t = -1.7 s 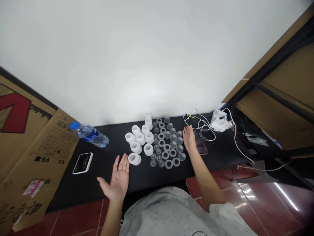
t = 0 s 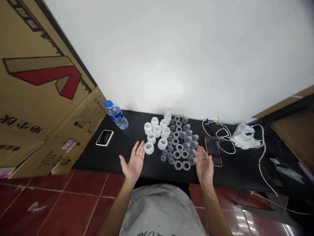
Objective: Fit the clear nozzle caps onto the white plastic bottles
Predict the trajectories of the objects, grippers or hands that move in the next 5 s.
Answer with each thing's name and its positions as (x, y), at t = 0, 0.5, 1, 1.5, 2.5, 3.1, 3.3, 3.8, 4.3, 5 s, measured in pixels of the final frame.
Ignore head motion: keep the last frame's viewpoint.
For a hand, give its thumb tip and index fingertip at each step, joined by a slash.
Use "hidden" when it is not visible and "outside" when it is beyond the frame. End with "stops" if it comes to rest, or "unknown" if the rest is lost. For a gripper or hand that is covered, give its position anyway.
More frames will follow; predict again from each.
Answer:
translucent screw ring: (178, 165) (178, 165) (178, 165) (178, 165) (181, 164) (160, 163) (157, 163) (164, 160) (163, 159) (158, 162)
left hand: (120, 155)/(139, 142) (123, 151)/(139, 142) (124, 150)/(138, 142) (135, 151)/(139, 143) (134, 158)/(138, 158) (160, 165)/(160, 167) (158, 165)/(157, 166) (165, 162)/(166, 160) (161, 162)/(160, 153) (161, 162)/(161, 157)
right hand: (211, 155)/(202, 148) (207, 155)/(203, 148) (202, 155)/(200, 147) (190, 159)/(198, 149) (181, 167)/(181, 160) (172, 168)/(172, 159) (174, 163)/(171, 161) (175, 162)/(173, 160) (176, 163)/(173, 159) (174, 167)/(174, 164)

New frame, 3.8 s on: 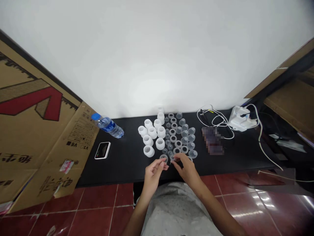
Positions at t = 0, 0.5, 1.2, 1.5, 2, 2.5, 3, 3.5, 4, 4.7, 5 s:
white plastic bottle: (149, 151) (149, 151) (149, 151) (149, 151) (149, 151) (149, 151) (149, 151) (149, 151) (149, 151) (151, 158) (157, 164)
translucent screw ring: (163, 159) (163, 158) (159, 162) (163, 158) (168, 163) (168, 162) (171, 161) (166, 166) (167, 168) (170, 163) (172, 159)
clear nozzle tip: (173, 160) (174, 159) (172, 162) (170, 165) (169, 163) (168, 162) (171, 161) (166, 166) (167, 168) (172, 163) (175, 158)
left hand: (164, 161)/(166, 158) (162, 162)/(159, 154) (161, 162)/(161, 157) (161, 162)/(161, 158) (167, 167)/(164, 162) (169, 167)/(166, 159) (172, 167)/(170, 161) (165, 170)/(167, 161) (166, 171)/(167, 163) (154, 159)/(149, 154) (159, 168)/(155, 159)
right hand: (174, 159)/(172, 157) (175, 160)/(173, 157) (174, 164)/(174, 161) (172, 166)/(173, 163) (170, 166)/(172, 162) (169, 168)/(170, 157) (171, 166)/(170, 154) (168, 167)/(167, 164) (166, 170)/(167, 164) (172, 163)/(172, 161) (176, 159)/(174, 156)

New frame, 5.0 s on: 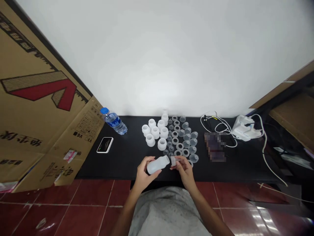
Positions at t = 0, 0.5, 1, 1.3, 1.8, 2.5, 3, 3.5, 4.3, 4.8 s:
translucent screw ring: (173, 161) (169, 166) (170, 168) (170, 169) (168, 167) (168, 165) (166, 168) (166, 168) (167, 168) (168, 171)
clear nozzle tip: (176, 161) (174, 165) (174, 169) (175, 169) (172, 167) (173, 166) (170, 168) (170, 168) (171, 169) (172, 171)
left hand: (159, 169)/(155, 159) (159, 169)/(159, 165) (158, 171)/(159, 165) (159, 171)/(159, 165) (157, 167)/(157, 165) (155, 165)/(155, 163) (155, 163)/(155, 165) (154, 162)/(154, 166) (154, 162)/(154, 166) (156, 166)/(156, 167)
right hand: (177, 161)/(175, 158) (171, 171)/(171, 159) (177, 164)/(172, 176) (173, 163)/(174, 171) (171, 173)/(172, 167) (172, 169)/(172, 165) (171, 170)/(169, 166) (171, 170)/(170, 166) (171, 171)/(170, 168) (173, 167)/(173, 178)

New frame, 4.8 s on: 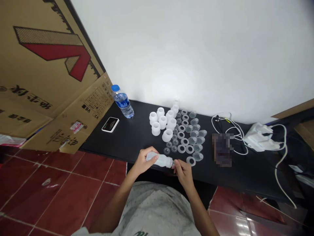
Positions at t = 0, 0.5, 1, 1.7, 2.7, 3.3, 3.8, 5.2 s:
white plastic bottle: (158, 159) (157, 159) (158, 159) (161, 166) (152, 153) (147, 149) (155, 154) (159, 157)
translucent screw ring: (169, 163) (169, 161) (170, 161) (173, 163) (157, 146) (156, 143) (166, 158) (171, 160)
clear nozzle tip: (173, 164) (173, 162) (174, 162) (178, 162) (161, 142) (160, 141) (172, 160) (176, 161)
clear dome cap: (198, 157) (198, 157) (198, 157) (198, 157) (198, 157) (197, 157) (197, 162) (176, 161)
left hand: (158, 155)/(158, 156) (158, 155)/(158, 156) (159, 158)/(159, 155) (164, 171)/(167, 160) (154, 155)/(152, 150) (148, 153)/(142, 146) (155, 157)/(151, 146) (159, 161)/(156, 149)
right hand: (175, 160)/(173, 171) (178, 160)/(174, 167) (169, 167)/(172, 155) (172, 168)/(173, 154) (187, 168)/(188, 174) (196, 163)/(200, 155) (203, 162)/(204, 162) (179, 164)/(178, 158)

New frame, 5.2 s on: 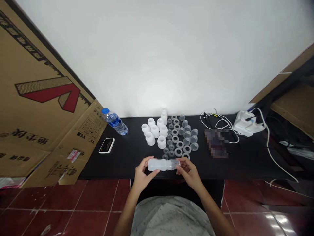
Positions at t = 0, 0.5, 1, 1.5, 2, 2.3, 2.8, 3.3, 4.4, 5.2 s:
white plastic bottle: (158, 165) (157, 163) (158, 163) (160, 168) (166, 173) (172, 180) (143, 154) (141, 149) stops
translucent screw ring: (169, 165) (169, 164) (170, 166) (173, 167) (178, 168) (176, 177) (140, 151) (138, 146) stops
clear nozzle tip: (174, 165) (174, 164) (175, 166) (178, 167) (182, 167) (177, 175) (139, 150) (137, 144) stops
clear dome cap: (174, 165) (174, 164) (176, 166) (178, 167) (183, 167) (177, 175) (139, 150) (137, 144) stops
translucent screw ring: (178, 152) (178, 152) (178, 152) (178, 152) (178, 152) (178, 152) (178, 152) (178, 152) (170, 161) (170, 161)
clear nozzle tip: (165, 157) (165, 157) (165, 157) (165, 157) (165, 157) (165, 157) (165, 157) (165, 157) (174, 164) (170, 162)
left hand: (158, 169)/(154, 158) (156, 166)/(152, 154) (157, 166)/(154, 154) (158, 172)/(155, 161) (164, 176)/(166, 167) (174, 184)/(173, 173) (147, 156)/(141, 151) (158, 162)/(156, 156) (171, 168)/(171, 157) (169, 166)/(168, 158)
right hand: (176, 166)/(176, 161) (176, 168)/(175, 161) (175, 171)/(175, 164) (178, 169)/(177, 166) (187, 167)/(185, 167) (178, 174)/(177, 175) (175, 169)/(174, 171) (178, 162)/(176, 154) (176, 164)/(173, 161) (174, 165)/(172, 159)

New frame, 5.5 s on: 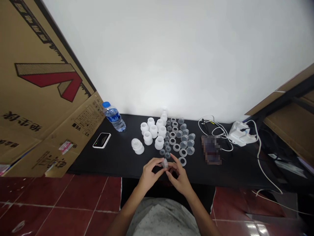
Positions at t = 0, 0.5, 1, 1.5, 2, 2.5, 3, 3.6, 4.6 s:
translucent screw ring: (165, 164) (166, 165) (166, 166) (167, 167) (167, 167) (167, 167) (167, 166) (165, 166) (158, 160)
clear nozzle tip: (166, 165) (167, 165) (167, 166) (168, 168) (167, 168) (168, 167) (167, 166) (165, 166) (158, 159)
left hand: (165, 168)/(165, 160) (166, 169)/(166, 161) (167, 172)/(166, 162) (168, 173)/(168, 164) (168, 172)/(167, 162) (167, 173)/(168, 164) (164, 166)/(166, 164) (162, 166)/(165, 163) (158, 163)/(159, 156)
right hand: (167, 172)/(170, 155) (165, 178)/(167, 158) (164, 184)/(168, 156) (165, 182)/(166, 158) (167, 178)/(168, 157) (169, 172)/(167, 162) (167, 170)/(167, 162) (165, 171)/(164, 163) (168, 167)/(165, 171)

